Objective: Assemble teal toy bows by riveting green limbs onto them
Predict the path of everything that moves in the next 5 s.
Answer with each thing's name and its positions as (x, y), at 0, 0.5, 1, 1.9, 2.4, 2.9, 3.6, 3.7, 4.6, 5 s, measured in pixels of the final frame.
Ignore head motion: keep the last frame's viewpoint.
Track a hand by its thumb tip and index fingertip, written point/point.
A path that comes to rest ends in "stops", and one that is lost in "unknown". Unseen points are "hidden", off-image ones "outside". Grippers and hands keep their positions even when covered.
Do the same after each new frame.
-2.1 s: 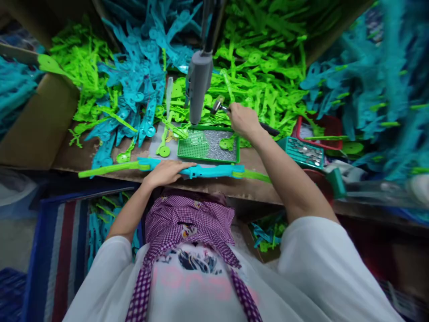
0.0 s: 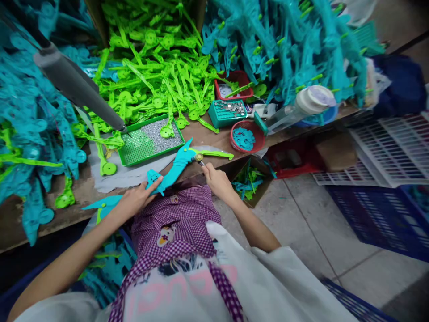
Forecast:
teal toy bow with green limbs: (160, 183) (160, 182) (158, 184) (167, 167) (163, 172) (157, 176) (160, 172) (158, 173) (151, 164) (149, 164)
small hammer with black handle: (210, 174) (227, 163) (231, 171) (122, 181) (144, 193) (126, 202) (183, 126) (182, 118) (170, 111) (170, 111)
left hand: (154, 192)/(161, 176) (154, 193)/(160, 177) (154, 193)/(159, 176) (90, 219)/(89, 223) (91, 217)/(91, 222) (88, 219)/(92, 224) (89, 225)/(87, 214) (83, 229)/(81, 218) (112, 204)/(96, 185) (107, 203)/(104, 200)
right hand: (205, 166)/(205, 170) (215, 157)/(214, 160) (229, 161)/(228, 167) (102, 187)/(111, 192) (122, 199)/(135, 196) (102, 214)/(117, 206) (169, 129)/(170, 124) (167, 121)/(171, 118) (153, 166)/(151, 158) (153, 164)/(153, 157)

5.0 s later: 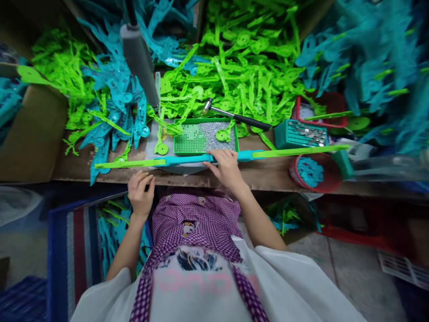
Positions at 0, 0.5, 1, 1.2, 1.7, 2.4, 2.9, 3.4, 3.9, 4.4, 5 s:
teal toy bow with green limbs: (200, 159) (199, 158) (200, 158) (201, 160) (201, 160) (203, 163) (208, 169) (193, 172) (208, 170) (206, 173) (206, 174)
small hammer with black handle: (237, 116) (237, 116) (237, 116) (237, 116) (237, 116) (237, 116) (237, 116) (237, 116) (236, 116) (236, 139) (183, 191)
left hand: (153, 178)/(153, 175) (138, 162)/(138, 160) (177, 167)/(176, 153) (177, 171)/(177, 162) (150, 177)/(139, 172) (136, 172)/(136, 174) (137, 192)/(135, 186) (122, 199)/(116, 192) (141, 187)/(143, 192) (144, 186)/(146, 193) (145, 186)/(146, 193)
right hand: (205, 161)/(206, 154) (203, 163)/(206, 155) (204, 162)/(205, 154) (206, 164)/(206, 157) (204, 166)/(206, 158) (205, 168)/(208, 158) (207, 177)/(208, 174) (195, 181)/(193, 179) (222, 124)/(224, 119) (216, 143)/(218, 141) (169, 193)/(174, 193)

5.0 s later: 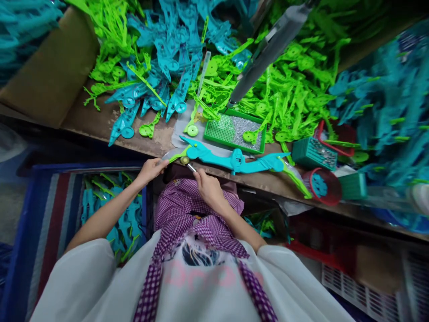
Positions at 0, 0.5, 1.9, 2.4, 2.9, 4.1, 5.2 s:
teal toy bow with green limbs: (237, 163) (238, 162) (236, 145) (242, 145) (248, 146) (239, 156) (244, 146)
small hammer with black handle: (200, 177) (202, 170) (278, 110) stops
right hand: (195, 173)/(196, 175) (194, 163)/(195, 168) (239, 154)/(239, 143) (343, 192)/(338, 196) (268, 159)/(271, 148) (250, 145)/(255, 144) (196, 133)/(192, 130)

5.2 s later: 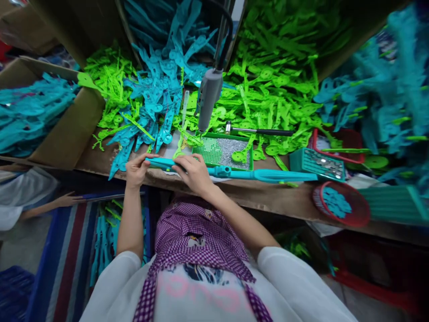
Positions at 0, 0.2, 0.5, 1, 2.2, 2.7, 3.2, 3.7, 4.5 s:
teal toy bow with green limbs: (220, 172) (220, 170) (227, 170) (226, 171) (229, 181) (223, 181) (217, 187) (218, 203) (213, 183)
left hand: (149, 161)/(153, 157) (149, 161)/(151, 157) (153, 160)/(149, 157) (154, 163)/(147, 158) (211, 181)/(213, 172) (238, 191)/(247, 187) (222, 202)/(235, 202) (201, 205)/(201, 190) (188, 189)/(187, 182)
right hand: (172, 166)/(171, 162) (164, 165)/(167, 162) (266, 180)/(259, 178) (280, 178)/(274, 172) (275, 194)/(272, 188) (276, 198)/(273, 189) (292, 197)/(273, 195) (286, 221)/(282, 211) (369, 156)/(328, 164)

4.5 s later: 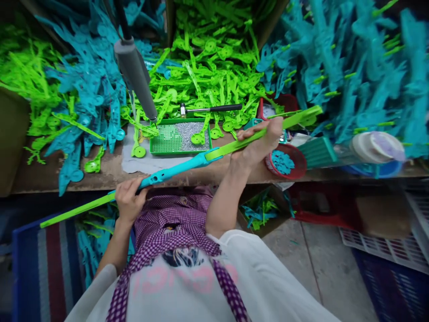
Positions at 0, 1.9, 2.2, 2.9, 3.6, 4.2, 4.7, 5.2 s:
teal toy bow with green limbs: (164, 174) (107, 265) hidden hidden hidden hidden hidden hidden
teal bow shell with red wire: hidden hidden hidden hidden (92, 104) (78, 110) (123, 132) (194, 113)
left hand: (148, 185)/(145, 179) (96, 244)/(92, 243) (86, 186)/(73, 185) unknown
right hand: (281, 119)/(257, 132) (149, 206)/(149, 206) (162, 197)/(163, 197) (173, 193)/(172, 195) (164, 188)/(163, 191) (123, 145)/(125, 140) (154, 176)/(154, 176) (196, 161)/(191, 161)

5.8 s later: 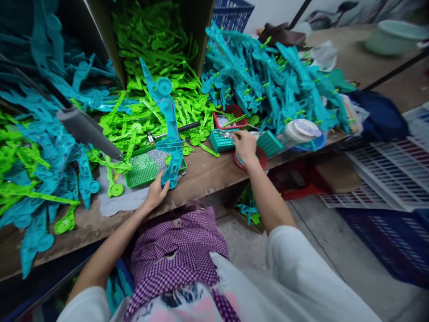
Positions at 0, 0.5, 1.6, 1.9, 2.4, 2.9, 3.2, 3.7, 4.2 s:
teal bow shell with red wire: (172, 128) (172, 129) (168, 129) (165, 129) (165, 127) (164, 127) (161, 130) (163, 130) (164, 125)
right hand: (232, 136)/(230, 136) (224, 137)/(223, 137) (173, 170)/(172, 173) (173, 168)/(171, 168) (173, 171)/(171, 169) (176, 176)/(172, 166) (168, 147)/(168, 132) (237, 141)/(236, 143) (188, 162)/(187, 162)

